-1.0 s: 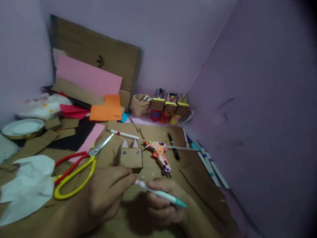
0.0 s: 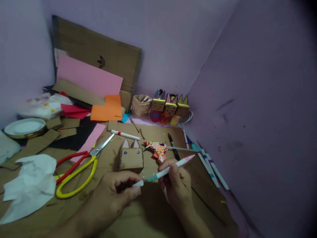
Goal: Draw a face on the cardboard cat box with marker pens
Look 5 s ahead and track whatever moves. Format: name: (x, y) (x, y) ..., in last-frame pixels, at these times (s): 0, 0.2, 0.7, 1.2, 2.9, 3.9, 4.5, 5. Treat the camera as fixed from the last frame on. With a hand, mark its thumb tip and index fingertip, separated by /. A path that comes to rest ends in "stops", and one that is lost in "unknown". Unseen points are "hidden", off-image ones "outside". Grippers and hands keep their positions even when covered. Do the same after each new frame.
white marker with pink and teal ends: (171, 169) (170, 170) (164, 194) (161, 200) hidden hidden hidden hidden
white marker with purple and magenta ends: hidden hidden hidden hidden hidden (170, 154) (162, 178) (176, 162)
left hand: (142, 187)/(145, 191) (141, 188)/(146, 191) (127, 167)/(134, 167) (126, 177)/(143, 174) unknown
right hand: (171, 163)/(159, 173) (170, 165)/(158, 175) (151, 176)/(164, 203) (148, 185)/(159, 211) (191, 135)/(193, 133) (162, 151)/(165, 157) (150, 175)/(153, 179) (165, 157)/(164, 160)

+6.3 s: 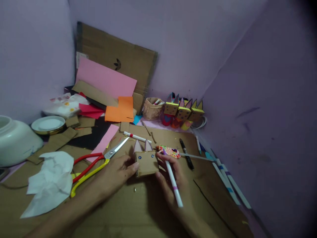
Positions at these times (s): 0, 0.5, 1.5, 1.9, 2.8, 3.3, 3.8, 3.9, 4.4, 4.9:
white marker with purple and magenta ends: (172, 178) (177, 188) (187, 189) (185, 189) (183, 188) (182, 188) (183, 186) stops
right hand: (158, 172)/(161, 159) (158, 175)/(163, 164) (167, 177)/(164, 185) (166, 176)/(162, 184) (164, 177)/(161, 185) (163, 177)/(159, 185) (164, 176)/(161, 183) stops

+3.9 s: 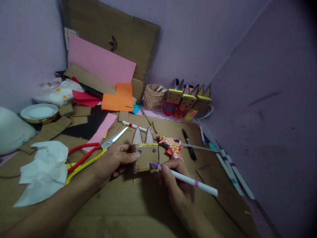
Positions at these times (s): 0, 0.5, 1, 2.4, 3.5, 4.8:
white marker with purple and magenta ends: (184, 178) (187, 177) (186, 177) (180, 159) (186, 181) (190, 178)
right hand: (163, 168)/(160, 175) (165, 166)/(162, 174) (164, 166)/(162, 174) (178, 149)/(171, 161) (166, 169)/(163, 173) (170, 166)/(166, 171)

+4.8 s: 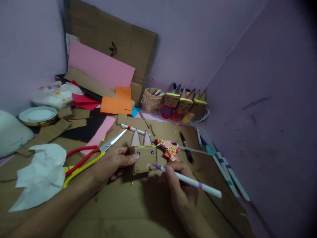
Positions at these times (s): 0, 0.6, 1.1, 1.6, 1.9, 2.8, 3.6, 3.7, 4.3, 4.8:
white marker with purple and magenta ends: (187, 180) (182, 180) (178, 182) (189, 167) (179, 173) (169, 179) (161, 188) (167, 187) (175, 207) (173, 204)
white marker cap: hidden hidden hidden hidden hidden hidden hidden hidden (110, 156) (114, 165)
left hand: (141, 154)/(134, 162) (144, 163)/(143, 153) (142, 164)/(141, 153) (111, 136)/(122, 144) (145, 212)/(148, 196) (149, 196)/(150, 180) (146, 185)/(137, 200) (136, 173)/(138, 176) (111, 152)/(113, 164) (115, 161)/(115, 167)
right hand: (167, 168)/(164, 174) (166, 164)/(160, 159) (163, 164)/(161, 158) (180, 163)/(165, 163) (173, 171)/(159, 175) (159, 178)/(153, 176) (159, 186)/(156, 195) (163, 185)/(162, 203) (173, 212)/(183, 217) (171, 205)/(181, 216)

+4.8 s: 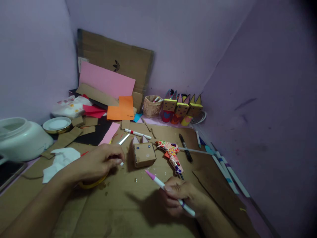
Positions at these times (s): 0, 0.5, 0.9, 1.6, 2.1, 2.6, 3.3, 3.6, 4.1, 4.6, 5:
white marker with purple and magenta ends: (170, 192) (174, 182) (186, 169) (183, 167) (161, 187) (159, 186) (158, 176) (157, 174) (157, 173) (159, 180) (132, 181)
cardboard cat box: (144, 153) (144, 153) (144, 153) (144, 153) (143, 152) (143, 152) (143, 152) (143, 152) (143, 152) (126, 135) (127, 137)
left hand: (122, 160)/(122, 165) (123, 149)/(124, 144) (134, 160)/(131, 136) (141, 166)/(138, 137) (138, 164)/(138, 140) (139, 165)/(139, 142) (139, 165)/(139, 142) (139, 166)/(139, 142) (140, 164)/(139, 141) (126, 149)/(120, 125) (127, 150)/(122, 127)
right hand: (167, 190)/(178, 204) (174, 177)/(152, 185) (188, 163)/(179, 154) (179, 162)/(167, 159) (151, 184)/(151, 189) (150, 182)/(150, 188) (149, 171)/(152, 181) (148, 168)/(153, 180) (151, 167)/(153, 180) (153, 178)/(147, 180) (128, 183)/(123, 181)

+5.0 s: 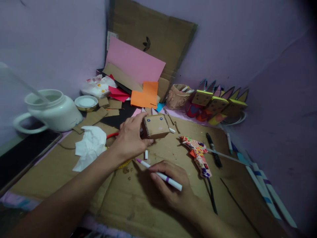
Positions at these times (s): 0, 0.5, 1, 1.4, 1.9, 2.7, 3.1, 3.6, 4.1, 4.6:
white marker with purple and magenta ends: (159, 174) (156, 176) (156, 177) (156, 176) (155, 185) (154, 188) (154, 187) (215, 154) (215, 152) (244, 176)
cardboard cat box: (156, 126) (157, 126) (157, 125) (157, 126) (159, 126) (158, 127) (158, 128) (169, 142) (175, 155) (173, 155)
left hand: (151, 139)/(149, 113) (151, 141)/(149, 115) (151, 140)/(149, 114) (151, 140)/(149, 114) (151, 141)/(150, 116) (151, 142)/(150, 117) (153, 142)/(151, 117) (163, 154)/(161, 125) (164, 164)/(169, 139) (162, 164)/(167, 139)
right hand: (154, 174)/(149, 172) (152, 178)/(145, 176) (159, 183)/(147, 176) (157, 181)/(151, 177) (159, 190)/(150, 189) (159, 196)/(146, 197) (160, 196)/(145, 198) (233, 156)/(219, 155) (230, 147)/(215, 151) (221, 162)/(212, 160)

